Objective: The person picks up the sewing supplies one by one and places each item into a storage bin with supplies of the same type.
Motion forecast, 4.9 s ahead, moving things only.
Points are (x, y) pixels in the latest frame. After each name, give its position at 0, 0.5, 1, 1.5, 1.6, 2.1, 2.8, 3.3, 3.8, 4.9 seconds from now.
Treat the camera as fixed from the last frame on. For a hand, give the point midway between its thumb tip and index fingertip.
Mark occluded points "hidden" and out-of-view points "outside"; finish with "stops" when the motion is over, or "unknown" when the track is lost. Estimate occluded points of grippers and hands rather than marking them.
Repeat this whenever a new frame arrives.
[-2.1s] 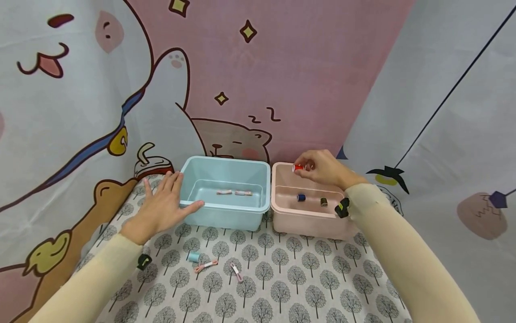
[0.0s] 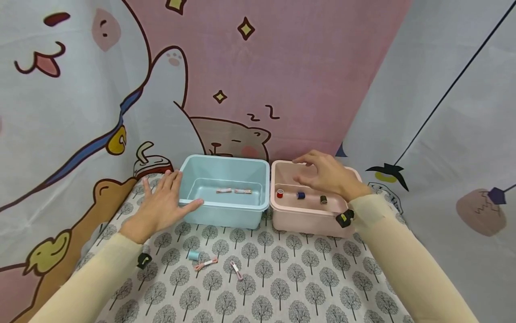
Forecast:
right hand: (300, 171) (298, 181) (297, 193) (293, 204) (291, 206) (283, 218) (268, 236) (255, 252) (242, 265) (235, 271)

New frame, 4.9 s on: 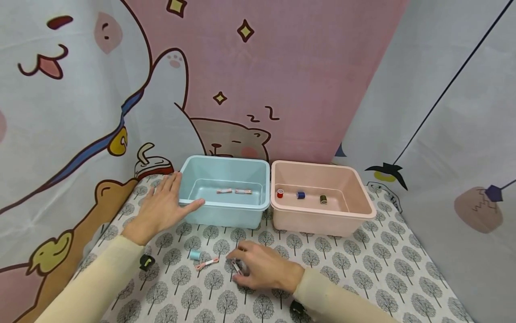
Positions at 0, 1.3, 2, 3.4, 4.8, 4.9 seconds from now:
light pink embroidery floss skein: (237, 268) (236, 266) (238, 264) (241, 251) (243, 219) (243, 216)
right hand: (235, 270) (239, 268) (241, 267) (244, 255) (247, 222) (248, 218)

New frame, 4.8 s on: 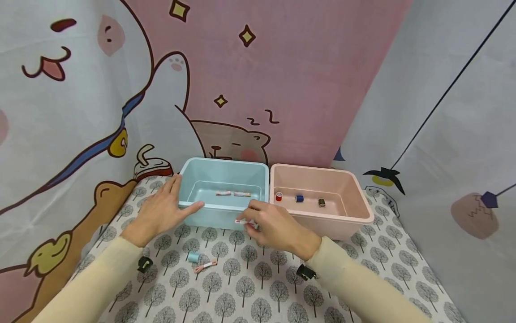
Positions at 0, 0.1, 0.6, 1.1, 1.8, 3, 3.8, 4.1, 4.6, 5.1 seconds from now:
light pink embroidery floss skein: (242, 222) (242, 218) (245, 201) (245, 188) (242, 176) (238, 202) stops
right hand: (246, 225) (247, 221) (250, 204) (252, 191) (247, 178) (245, 170) (248, 176) (247, 182) (243, 196) (239, 210)

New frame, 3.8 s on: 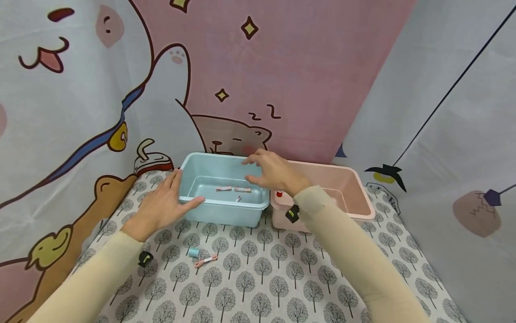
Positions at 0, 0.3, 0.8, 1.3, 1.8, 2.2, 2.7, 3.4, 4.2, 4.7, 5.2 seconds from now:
right hand: (249, 172) (248, 178) (244, 192) (239, 206) (234, 218) (226, 233) (220, 248) (210, 262) stops

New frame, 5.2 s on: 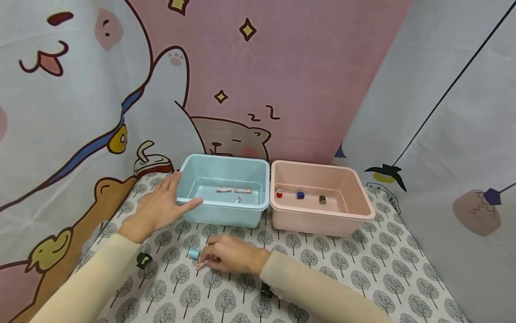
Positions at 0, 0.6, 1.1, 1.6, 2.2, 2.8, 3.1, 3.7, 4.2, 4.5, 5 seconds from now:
peach embroidery floss skein: (206, 262) (206, 261) (208, 258) (211, 252) (216, 240) (220, 228) (222, 221) (229, 200) (232, 187) (232, 181) (230, 172)
right hand: (210, 265) (212, 265) (214, 261) (217, 255) (220, 244) (226, 231) (228, 224) (234, 204) (238, 190) (236, 183) (234, 174)

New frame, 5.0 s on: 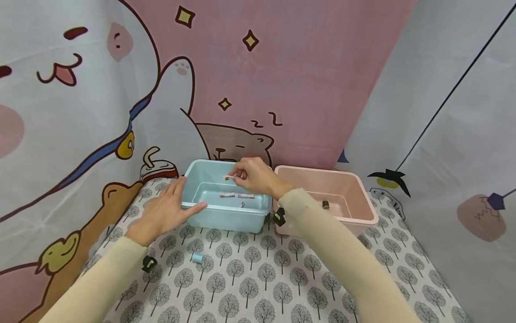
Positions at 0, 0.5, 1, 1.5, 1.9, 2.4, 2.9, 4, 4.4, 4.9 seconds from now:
peach embroidery floss skein: (233, 177) (232, 171) (231, 167) (228, 167) (230, 197) stops
right hand: (237, 178) (236, 172) (236, 168) (232, 167) (229, 165) (228, 167) (230, 172) (230, 204) (229, 218) (224, 234)

